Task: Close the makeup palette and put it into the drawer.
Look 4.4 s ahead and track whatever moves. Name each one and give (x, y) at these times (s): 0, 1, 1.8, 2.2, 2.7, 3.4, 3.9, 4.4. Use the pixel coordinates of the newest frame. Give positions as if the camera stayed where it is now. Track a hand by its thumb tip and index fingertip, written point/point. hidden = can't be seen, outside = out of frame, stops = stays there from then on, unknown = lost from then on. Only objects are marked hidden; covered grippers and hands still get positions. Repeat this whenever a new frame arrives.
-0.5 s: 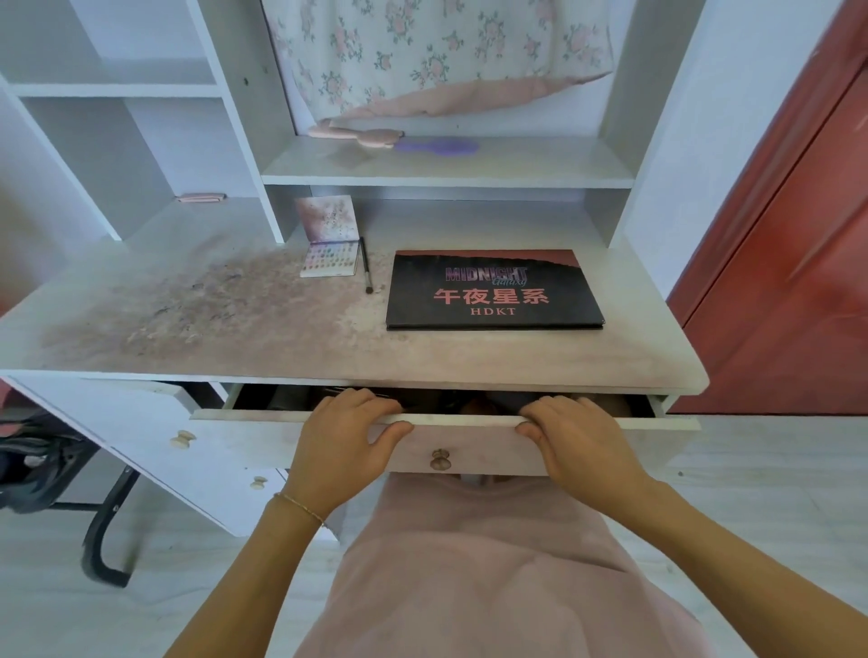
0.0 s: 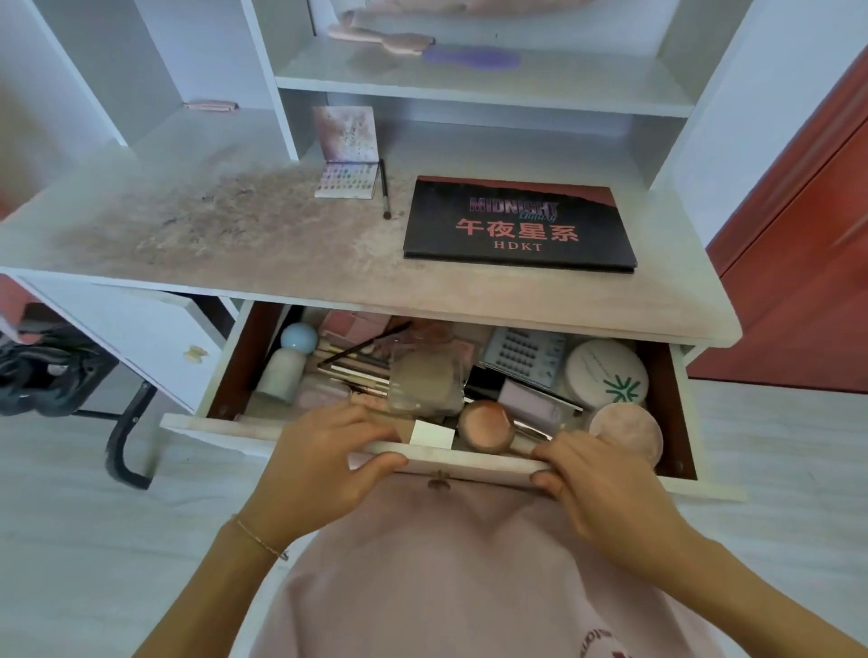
large black makeup palette: (518, 224) (520, 224) (499, 314) (472, 361) (393, 417) (440, 360) (441, 349) (441, 349)
wide white desk drawer: (448, 414) (447, 416) (447, 416) (447, 416) (447, 416) (447, 416) (448, 421) (450, 385)
left hand: (407, 451)/(399, 441) (458, 253)/(437, 226) (401, 323)/(390, 314) (351, 301)/(362, 296) (300, 350)/(311, 372) (367, 349)/(352, 324) (373, 410)/(371, 423) (380, 344)/(384, 319)
right hand: (529, 484)/(532, 473) (543, 249)/(551, 215) (505, 250)/(513, 237) (472, 267)/(471, 277) (390, 411)/(367, 363) (447, 418)/(431, 351) (456, 468)/(464, 465) (465, 394)/(481, 356)

